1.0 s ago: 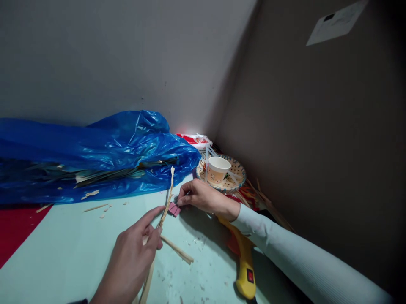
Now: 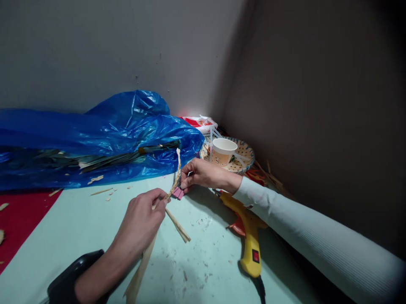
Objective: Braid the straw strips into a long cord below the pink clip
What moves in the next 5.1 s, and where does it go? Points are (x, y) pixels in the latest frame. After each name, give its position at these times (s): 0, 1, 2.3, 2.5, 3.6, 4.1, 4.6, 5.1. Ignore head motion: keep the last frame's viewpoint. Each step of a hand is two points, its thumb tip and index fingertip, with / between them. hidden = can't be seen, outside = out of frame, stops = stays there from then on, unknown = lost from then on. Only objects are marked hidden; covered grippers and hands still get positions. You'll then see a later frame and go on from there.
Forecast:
braided straw cord with loose ends: (169, 195) hidden (172, 185) (172, 186) (166, 187) (169, 188) stops
right hand: (180, 189)/(184, 188) (180, 188)/(185, 189) (182, 188)/(185, 190) (182, 188)/(186, 190) (180, 193)/(179, 188) (175, 187)/(172, 189) stops

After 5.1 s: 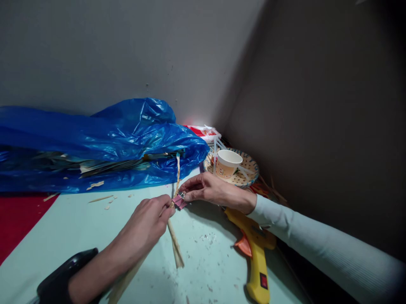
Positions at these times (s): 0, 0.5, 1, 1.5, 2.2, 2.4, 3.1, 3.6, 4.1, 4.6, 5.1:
braided straw cord with loose ends: (173, 202) (180, 211) (182, 216) (184, 216) (185, 218) stops
left hand: (175, 206)/(168, 218) (188, 221)/(176, 233) (196, 231)/(186, 225) (185, 226)/(181, 238) (182, 256)/(188, 261) (178, 223)/(176, 235) (192, 224)/(185, 237) (196, 224)/(186, 234) (195, 228)/(184, 242) (195, 232)/(189, 235) (191, 233)/(186, 249)
right hand: (183, 200)/(179, 200) (200, 214)/(193, 217) (188, 234)/(185, 229) (190, 226)/(188, 238) (188, 231)/(188, 239) (189, 230)/(188, 240) (199, 233)/(195, 249) (213, 215)/(210, 233) (203, 235)/(201, 253) (193, 237)/(192, 235) (194, 229)/(191, 240)

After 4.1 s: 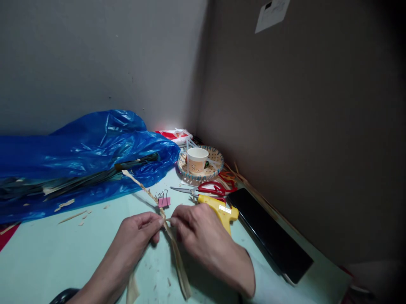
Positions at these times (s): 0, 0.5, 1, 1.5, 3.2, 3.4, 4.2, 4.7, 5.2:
left hand: (170, 220)/(161, 234) (168, 223)/(164, 228) (166, 225)/(163, 240) (171, 253)/(178, 240) unknown
right hand: (175, 223)/(176, 239) (165, 226)/(167, 227) (170, 221)/(168, 232) (169, 225)/(164, 238) (166, 238)/(165, 238) (168, 226)/(163, 230) (173, 232)/(186, 240) (170, 231)/(163, 249) (172, 226)/(172, 246)

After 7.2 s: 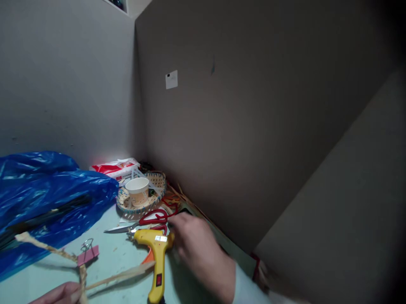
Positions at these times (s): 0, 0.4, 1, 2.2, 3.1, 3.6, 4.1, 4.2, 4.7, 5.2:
braided straw cord with loose ends: hidden hidden (81, 277) (83, 275) (79, 277) (74, 280) (75, 279) (74, 278) (74, 278) (74, 286)
single straw strip: hidden hidden (138, 249) (95, 295) outside hidden hidden hidden hidden hidden

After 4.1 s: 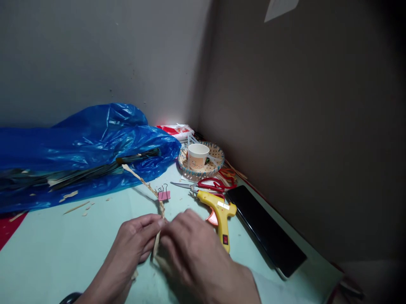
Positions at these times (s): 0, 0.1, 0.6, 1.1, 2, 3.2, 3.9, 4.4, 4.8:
right hand: (165, 242)/(161, 241) (173, 221)/(171, 222) (164, 219)/(163, 233) (166, 225)/(163, 239) (166, 228)/(165, 244) (169, 228)/(170, 239) (166, 227)/(169, 252) (166, 232)/(167, 250) (164, 231)/(168, 257)

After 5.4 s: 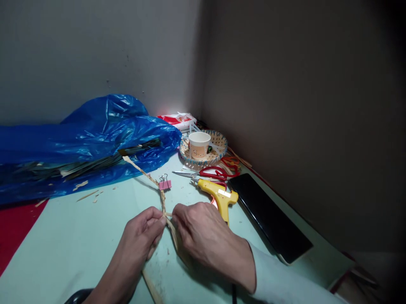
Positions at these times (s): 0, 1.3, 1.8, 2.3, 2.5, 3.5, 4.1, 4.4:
left hand: (171, 215)/(161, 229) (164, 220)/(158, 247) (169, 235)/(170, 255) (175, 215)/(171, 219) (175, 215)/(168, 225) (174, 215)/(165, 229) (173, 223)/(165, 225) (174, 227)/(165, 221)
right hand: (176, 219)/(181, 232) (170, 215)/(170, 231) (165, 218)/(167, 229) (170, 222)/(168, 220) (175, 220)/(173, 220) (175, 221)/(180, 237) (171, 218)/(171, 227) (169, 219)/(168, 231)

